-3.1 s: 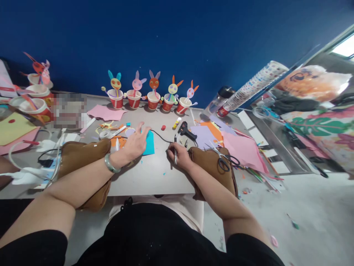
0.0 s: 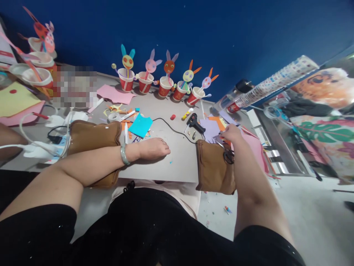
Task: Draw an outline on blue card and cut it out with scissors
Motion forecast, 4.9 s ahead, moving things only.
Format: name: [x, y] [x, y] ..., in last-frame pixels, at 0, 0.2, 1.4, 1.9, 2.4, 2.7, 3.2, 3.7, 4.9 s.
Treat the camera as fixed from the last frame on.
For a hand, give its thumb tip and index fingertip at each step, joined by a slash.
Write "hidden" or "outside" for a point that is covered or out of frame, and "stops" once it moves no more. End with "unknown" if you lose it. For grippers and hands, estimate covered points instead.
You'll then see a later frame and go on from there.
blue card sheet: [141, 126] [141, 126] [137, 123] [150, 126] [160, 131] [167, 133] [168, 134] [175, 144] hidden
black and silver pen: [222, 136] [223, 135] [184, 148] [186, 142] [193, 137] stops
left hand: [164, 151]/[163, 154] [164, 151]/[163, 154] [148, 129]/[154, 127] [161, 134]/[169, 132] [166, 147]/[169, 146] [166, 149]/[170, 152] [171, 154]/[174, 152] [172, 142]/[166, 142] unknown
right hand: [219, 135]/[223, 131] [220, 134]/[222, 130] [184, 145]/[183, 143] [190, 140]/[187, 137] [176, 133]/[167, 144] [172, 138]/[169, 145] [169, 143]/[171, 147] [188, 150]/[185, 149] [228, 154]/[232, 154]

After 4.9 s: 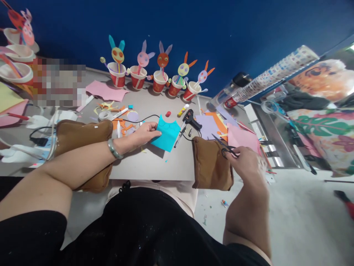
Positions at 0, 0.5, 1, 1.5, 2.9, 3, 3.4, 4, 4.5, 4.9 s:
blue card sheet: hidden hidden [162, 124] [163, 126] [173, 122] [175, 118] [181, 114] [167, 103] [166, 103] [164, 103]
black-handled scissors: [226, 148] [199, 114] [180, 128] [181, 127] [195, 123] [196, 124] [197, 123] [207, 131] [195, 126] [194, 119]
right hand: [224, 151]/[228, 150] [199, 119]/[196, 121] [179, 138]/[179, 136] [180, 140]/[180, 139] [181, 130]/[182, 132] [182, 129]/[183, 133] [183, 128]/[184, 133] [202, 135]/[206, 138] [188, 134]/[196, 139] [187, 113]/[188, 123]

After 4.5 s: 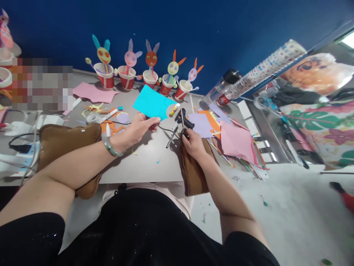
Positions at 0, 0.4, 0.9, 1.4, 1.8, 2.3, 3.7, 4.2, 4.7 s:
blue card sheet: [153, 103] [151, 103] [138, 88] [145, 93] [146, 95] [146, 97] [147, 95] [148, 94] [149, 93]
black-handled scissors: [184, 126] [182, 119] [172, 117] [164, 124] stops
left hand: [161, 118]/[157, 124] [160, 116]/[157, 122] [151, 100]/[150, 109] [156, 106]/[157, 115] [159, 106]/[158, 116] [159, 107]/[158, 117] [157, 109]/[156, 117] [155, 109]/[155, 117] [154, 109]/[152, 116]
right hand: [179, 133]/[187, 138] [177, 113]/[179, 123] [165, 129]/[169, 129] [163, 133]/[164, 137] [161, 132]/[164, 136] [159, 132]/[164, 136] [162, 132]/[166, 136] stops

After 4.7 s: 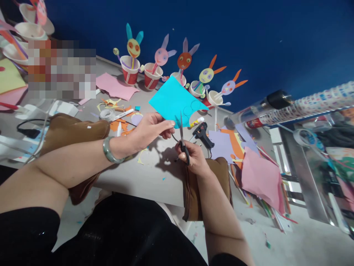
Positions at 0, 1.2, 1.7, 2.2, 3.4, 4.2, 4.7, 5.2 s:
blue card sheet: [175, 102] [177, 101] [180, 101] [185, 102] [187, 112] [187, 114] [192, 118] [198, 119]

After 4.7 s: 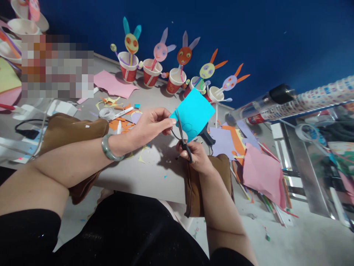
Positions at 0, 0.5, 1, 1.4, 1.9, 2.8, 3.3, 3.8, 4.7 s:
blue card sheet: [194, 115] [200, 115] [197, 118] [197, 121] [197, 125] [193, 128] [191, 129] [186, 131] [180, 129]

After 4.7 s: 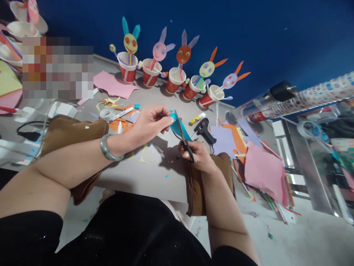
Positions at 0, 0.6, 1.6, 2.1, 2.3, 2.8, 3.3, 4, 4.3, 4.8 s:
blue card sheet: [180, 129] [180, 129] [182, 129] [178, 144] [182, 135] [176, 97] [169, 98] [173, 104] stops
black-handled scissors: [184, 138] [210, 132] [200, 133] [196, 134] [211, 128] [200, 129] [186, 136] stops
small blue card circle: [172, 115] [172, 117] [151, 155] stops
left hand: [174, 120]/[169, 122] [176, 119]/[170, 122] [160, 134]/[162, 131] [171, 144]/[168, 143] [176, 138]/[168, 137] [174, 109]/[167, 110] [175, 112]/[172, 117] [176, 120]/[173, 125] [177, 120]/[173, 126] [180, 124]/[174, 127]
right hand: [181, 155]/[185, 155] [192, 141]/[196, 144] [188, 134]/[194, 139] [184, 141]/[192, 144] [196, 132]/[198, 135] [188, 141]/[191, 143] [180, 148]/[183, 151] [185, 150]/[183, 152] stops

